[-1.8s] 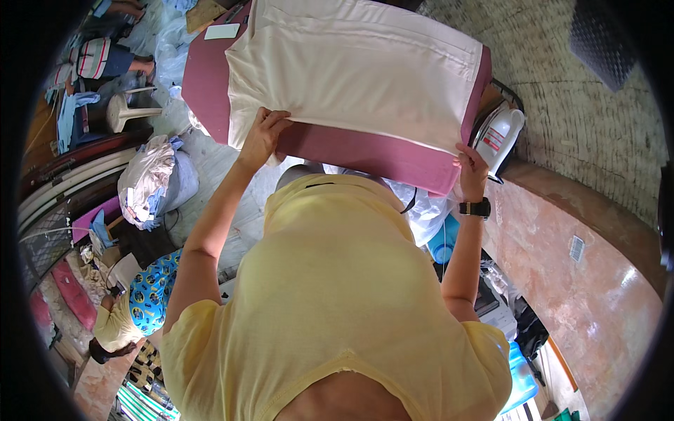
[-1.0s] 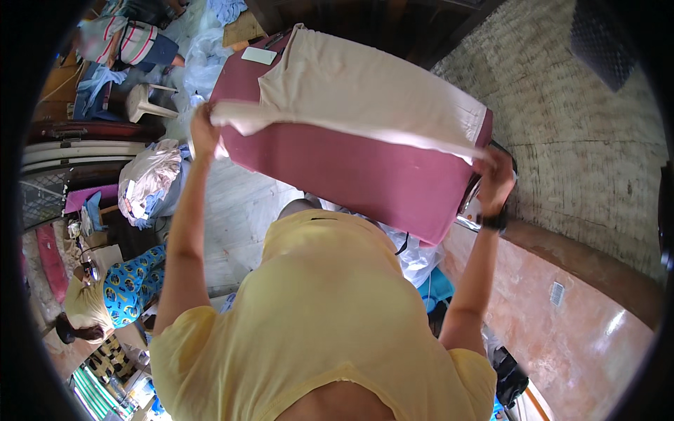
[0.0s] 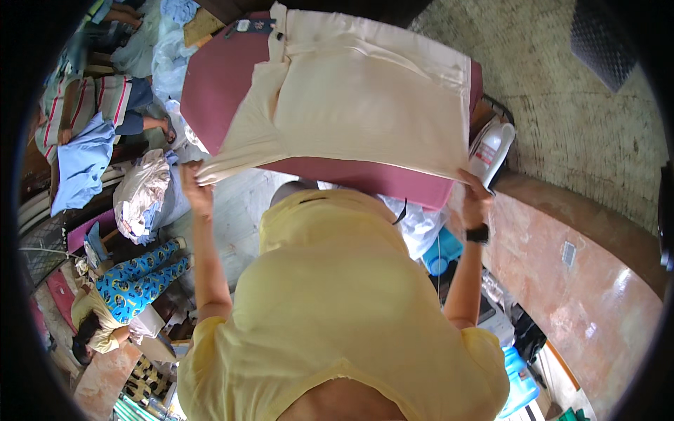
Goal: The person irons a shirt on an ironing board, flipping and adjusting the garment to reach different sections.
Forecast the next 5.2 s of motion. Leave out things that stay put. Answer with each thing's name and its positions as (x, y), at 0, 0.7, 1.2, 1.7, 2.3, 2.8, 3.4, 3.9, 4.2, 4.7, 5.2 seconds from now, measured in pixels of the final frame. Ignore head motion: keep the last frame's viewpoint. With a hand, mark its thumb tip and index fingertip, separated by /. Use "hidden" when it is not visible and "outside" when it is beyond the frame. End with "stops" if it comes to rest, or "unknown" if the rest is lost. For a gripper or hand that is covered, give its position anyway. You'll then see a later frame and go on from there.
cream shirt: (358, 97) (357, 102) (345, 94) (356, 101) (376, 104) (399, 108) (395, 99) stops
white and light blue clothes iron: (490, 153) (490, 153) (490, 153) (490, 153) (490, 153) (490, 153) (496, 155) (455, 193) (465, 174) (454, 142) (459, 179)
left hand: (209, 170)/(203, 161) (229, 107)/(223, 109) (230, 82)/(234, 76) (243, 111)/(227, 106) (298, 165)/(312, 154) (403, 208)/(429, 184) (409, 209)/(430, 188) (382, 180)/(398, 163) unknown
right hand: (466, 183)/(461, 175) (437, 177)/(443, 184) (447, 181)/(454, 188) (442, 186)/(448, 194) (437, 189)/(440, 189) (448, 181)/(454, 175) (480, 127)/(492, 135) (438, 187)/(451, 193) (445, 165)/(459, 173) (428, 128)/(447, 120) (435, 171)/(447, 170)

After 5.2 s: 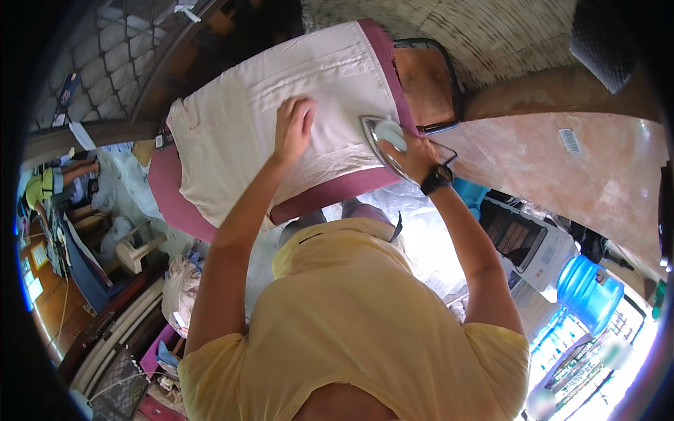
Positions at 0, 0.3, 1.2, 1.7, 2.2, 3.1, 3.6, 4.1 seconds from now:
cream shirt: (274, 116) (274, 116) (307, 103) (302, 103) (303, 102) (306, 103) (305, 100) (300, 106)
white and light blue clothes iron: (392, 145) (400, 154) (389, 117) (389, 103) (390, 103) (381, 68) (380, 65) (378, 61)
left hand: (313, 111)/(315, 104) (361, 65)/(377, 57) (359, 63)/(362, 51) (360, 62)/(361, 48) (359, 60)/(359, 46) (353, 35)/(348, 28) (353, 31)/(349, 28) (348, 31)/(350, 28)
right hand: (382, 147)/(398, 136) (392, 160)/(410, 150) (380, 120)/(400, 122) (380, 101)/(402, 110) (380, 96)/(399, 106) (370, 55)/(390, 62) (369, 51)/(389, 58) (366, 49)/(388, 54)

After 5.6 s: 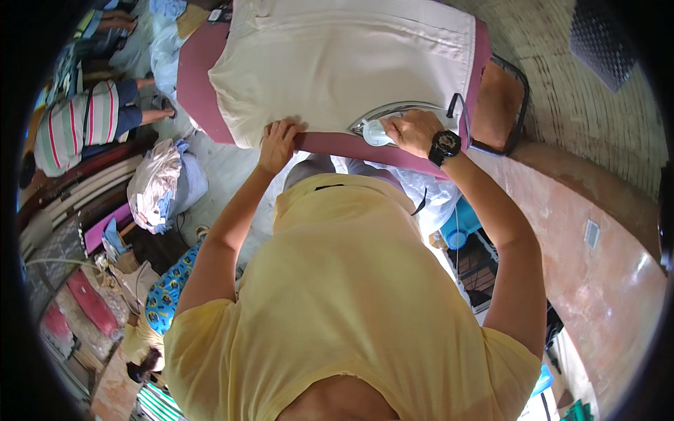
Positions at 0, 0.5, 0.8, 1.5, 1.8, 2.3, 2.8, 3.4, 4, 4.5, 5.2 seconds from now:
cream shirt: (342, 68) (314, 64) (303, 62) (294, 56) (284, 54) (288, 84) (283, 82) (277, 83) (280, 84) (282, 85) (282, 64)
white and light blue clothes iron: (392, 124) (329, 125) (313, 124) (271, 87) (259, 74) (246, 71) (243, 73) (224, 84) (230, 78) (223, 91) (259, 92)
left hand: (291, 140)/(302, 126) (277, 149)/(278, 138) (253, 129)/(252, 124) (231, 96)/(230, 80) (228, 86)/(225, 68) (221, 84)/(216, 77) (230, 100)/(227, 104) (229, 105)/(227, 106) (228, 102)/(228, 110) (235, 110)/(225, 127) (235, 112)/(228, 125)
right hand: (381, 123)/(395, 131) (308, 145)/(328, 127) (294, 143)/(315, 125) (252, 91)/(276, 75) (239, 85)/(263, 71) (226, 79)/(249, 64) (222, 82)/(243, 64) (208, 91)/(225, 70) (209, 87)/(227, 66) (206, 99)/(221, 77) (247, 100)/(263, 83)

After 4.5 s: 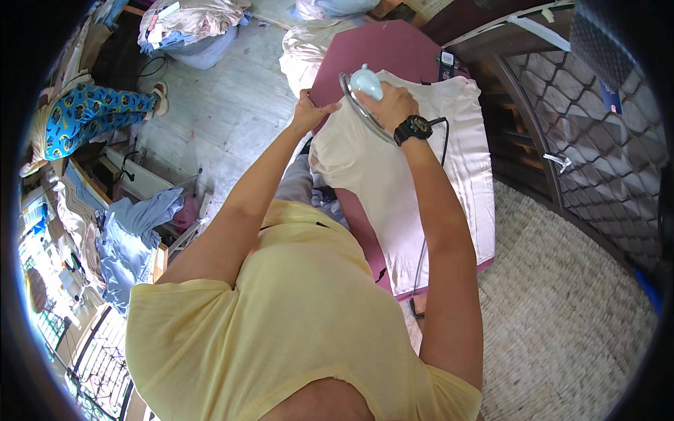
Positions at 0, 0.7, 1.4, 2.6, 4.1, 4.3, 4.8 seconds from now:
cream shirt: (400, 174) (419, 165) (409, 179) (412, 173) (418, 173) (421, 172) (424, 178)
white and light blue clothes iron: (371, 103) (382, 146) (383, 127) (416, 123) (405, 206) (384, 169) (389, 186)
left hand: (339, 106)/(310, 93) (337, 106)/(312, 95) (342, 85)/(321, 65) (381, 76)/(372, 72) (340, 101)/(330, 95) (335, 95)/(330, 91) (338, 105)/(328, 95)
right hand: (359, 90)/(382, 91) (372, 142)/(389, 141) (375, 115)/(395, 120) (405, 108)/(420, 111) (396, 203)/(409, 201) (370, 162)/(387, 161) (374, 178)/(389, 178)

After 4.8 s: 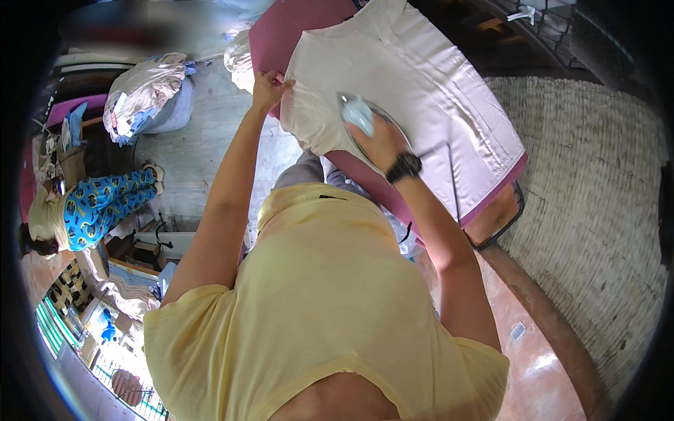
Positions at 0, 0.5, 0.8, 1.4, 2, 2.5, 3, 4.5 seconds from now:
white and light blue clothes iron: (369, 126) (365, 142) (362, 129) (397, 152) (436, 188) (451, 190) (452, 191) (422, 145)
left hand: (294, 85)/(281, 83) (290, 83)/(277, 83) (288, 80)/(276, 82) (286, 77)/(277, 79) (285, 76)/(276, 75) (283, 74)/(275, 72) (283, 75)/(274, 73) (288, 78)/(278, 78)
right hand: (347, 126)/(366, 120) (349, 138)/(361, 145) (347, 125)/(360, 133) (394, 143)/(400, 158) (429, 189)/(432, 195) (442, 192)/(447, 199) (442, 195)/(446, 203) (408, 142)/(423, 141)

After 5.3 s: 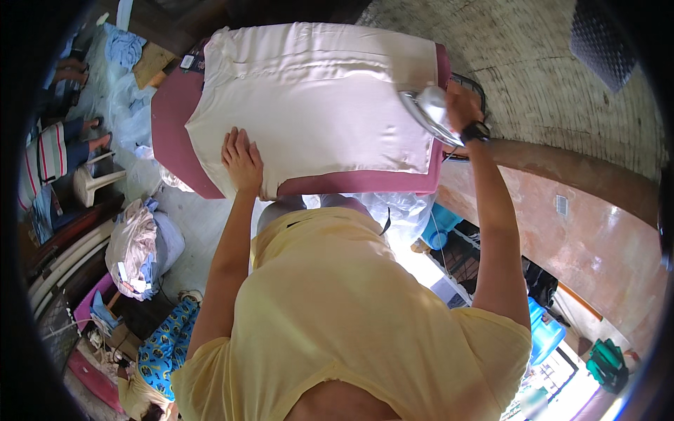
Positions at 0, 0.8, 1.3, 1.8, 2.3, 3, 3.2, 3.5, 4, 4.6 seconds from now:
cream shirt: (314, 105) (314, 105) (314, 105) (314, 105) (303, 103) (308, 97) (308, 92) (278, 69) (308, 138) (308, 166)
white and light blue clothes iron: (436, 114) (431, 153) (430, 136) (459, 138) (465, 125) stops
left hand: (253, 143)/(243, 130) (404, 106)/(418, 91) unknown
right hand: (448, 99)/(453, 104) (437, 139)/(445, 148) (435, 121)/(443, 130) (472, 115)/(474, 122) (471, 103)/(476, 113) (412, 147)/(425, 148) (416, 139)/(418, 139) (477, 75)/(472, 74) (504, 199)/(510, 189) (413, 214)/(420, 207)

